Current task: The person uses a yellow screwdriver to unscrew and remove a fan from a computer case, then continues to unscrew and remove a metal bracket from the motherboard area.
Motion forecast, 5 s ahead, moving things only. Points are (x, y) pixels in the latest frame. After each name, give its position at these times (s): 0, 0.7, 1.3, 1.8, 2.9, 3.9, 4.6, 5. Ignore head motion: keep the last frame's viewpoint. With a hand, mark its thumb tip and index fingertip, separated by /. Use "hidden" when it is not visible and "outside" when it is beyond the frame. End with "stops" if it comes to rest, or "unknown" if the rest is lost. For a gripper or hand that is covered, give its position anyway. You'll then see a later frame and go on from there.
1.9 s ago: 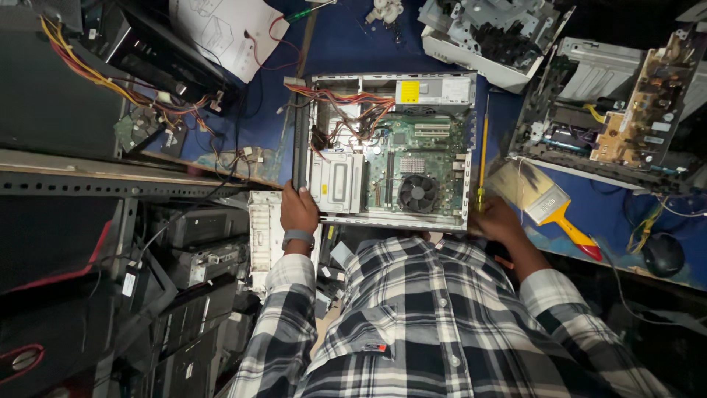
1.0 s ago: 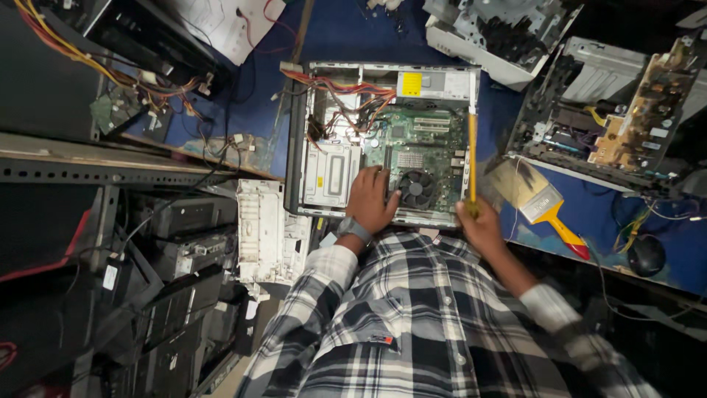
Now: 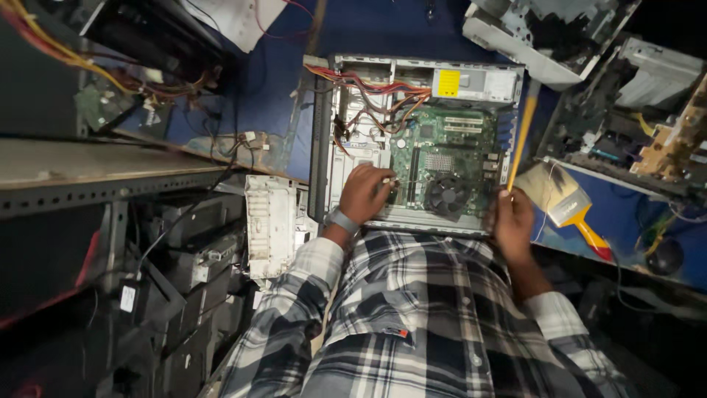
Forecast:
yellow screwdriver: (521, 142) (609, 236) (560, 273) (532, 249) (528, 263) (474, 290) hidden hidden
left hand: (390, 184)/(392, 174) (393, 196)/(394, 187) (485, 242)/(508, 220) (497, 242)/(511, 237) (490, 250)/(504, 244) (431, 229)/(439, 222) (448, 240)/(455, 229) (452, 246)/(457, 238)
right hand: (501, 192)/(498, 192) (645, 306)/(676, 310) (568, 284)/(598, 268) (532, 255)/(551, 237) (523, 266)/(542, 249) (462, 291)/(454, 281) (459, 264)/(454, 263) (465, 264)/(489, 275)

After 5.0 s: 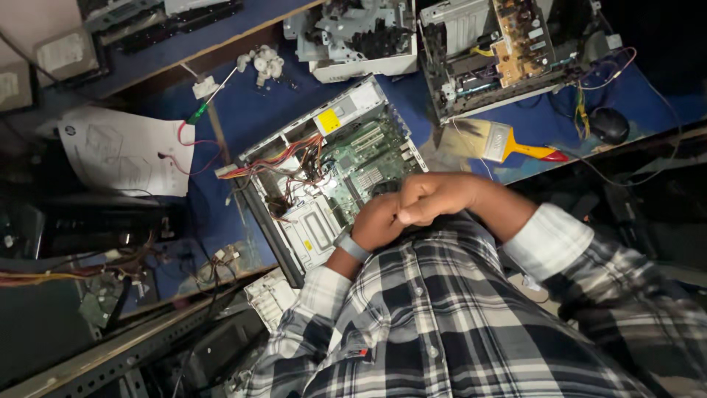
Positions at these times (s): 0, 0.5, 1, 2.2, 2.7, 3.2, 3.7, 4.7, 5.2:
yellow screwdriver: hidden hidden hidden (416, 239) (428, 227) (414, 205) (414, 206) (419, 214) (422, 218)
left hand: (411, 216)/(412, 207) (409, 212)/(410, 203) (409, 209)/(406, 205) (413, 226)/(412, 205) (412, 218)/(411, 205) (408, 207)/(399, 197) (403, 216)/(401, 203) stops
right hand: (405, 214)/(438, 213) (409, 230)/(415, 212) (400, 208)/(411, 212) (400, 262)/(424, 248) (398, 231)/(422, 225) (410, 226)/(410, 202) (401, 216)/(398, 205) (429, 214)/(406, 205) (428, 213)/(409, 202)

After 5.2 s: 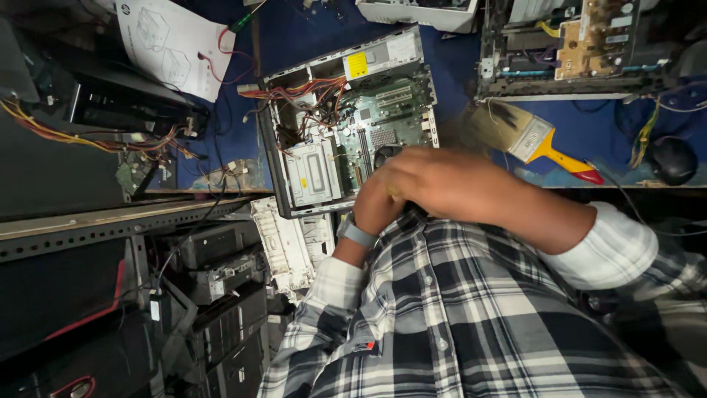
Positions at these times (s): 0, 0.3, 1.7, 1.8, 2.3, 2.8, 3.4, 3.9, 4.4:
yellow screwdriver: (394, 198) (394, 193) (399, 125) (400, 124) (400, 120) (393, 156) hidden hidden (393, 135)
left hand: (406, 189)/(404, 175) (406, 189)/(400, 175) (401, 150)/(401, 136) (401, 152)/(401, 135) (402, 154)/(400, 141) (403, 162)/(400, 149) (395, 146)/(393, 140) (404, 152)/(411, 141) (406, 146)/(401, 141)
right hand: (402, 196)/(388, 179) (402, 208)/(378, 173) (395, 142)/(376, 99) (398, 141)/(378, 100) (401, 136)/(379, 96) (366, 159)/(375, 151) (364, 108)/(373, 120) (381, 130)/(407, 137) (371, 134)/(384, 139)

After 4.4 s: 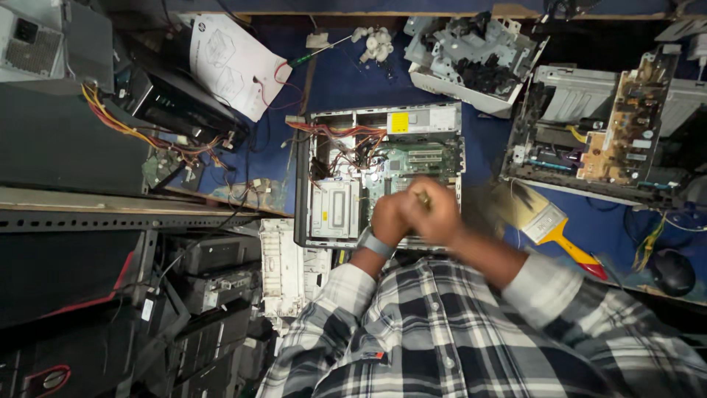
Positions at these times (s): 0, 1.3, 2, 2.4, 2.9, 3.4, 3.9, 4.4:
yellow screwdriver: (422, 200) (427, 179) (434, 178) (427, 184) (418, 192) (419, 190) stops
left hand: (426, 207)/(422, 202) (430, 200)/(430, 191) (426, 195)/(424, 186) (433, 204)/(434, 192) (424, 199)/(419, 184) (426, 192)/(423, 182) (430, 203)/(435, 189) (426, 196)/(422, 179)
right hand: (403, 195)/(411, 201) (416, 180)/(418, 170) (422, 174)/(421, 173) (426, 189)/(436, 197) (394, 212)/(413, 185) (414, 167)/(411, 167) (431, 175)/(447, 191) (398, 201)/(413, 183)

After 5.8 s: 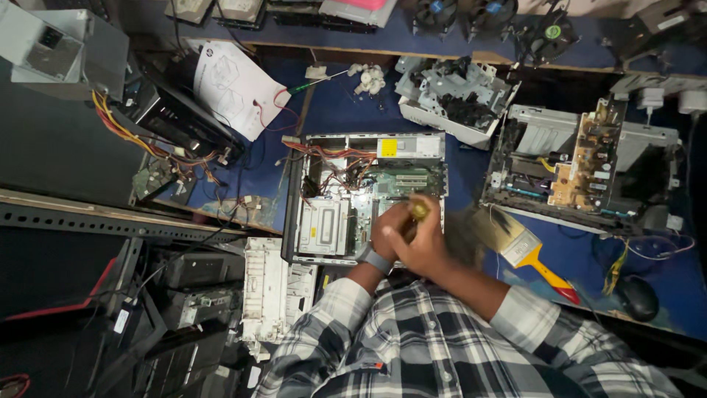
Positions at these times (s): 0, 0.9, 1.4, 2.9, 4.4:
yellow screwdriver: (416, 212) (427, 195) (416, 199) (392, 214) hidden
left hand: (421, 222)/(421, 207) (425, 223)/(433, 213) (428, 219)/(428, 207) (405, 226)/(395, 218) (399, 228)/(398, 215)
right hand: (392, 230)/(415, 203) (419, 200)/(429, 178) (411, 207)/(420, 176) (387, 212)/(387, 201) (375, 209)/(388, 225)

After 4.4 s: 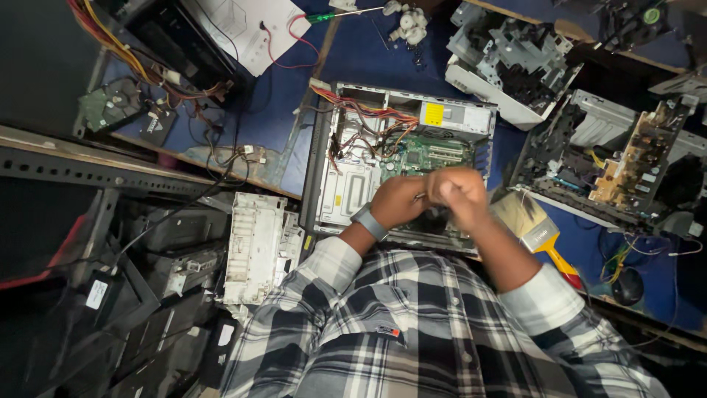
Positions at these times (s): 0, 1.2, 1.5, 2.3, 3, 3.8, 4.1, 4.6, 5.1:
right hand: (445, 184)/(446, 201) (437, 188)/(452, 199) (419, 209)/(445, 188) (410, 206)/(442, 181) (421, 201)/(448, 181) (419, 200)/(438, 176) (455, 196)/(472, 208) (435, 197)/(446, 192) (427, 169)/(434, 186)

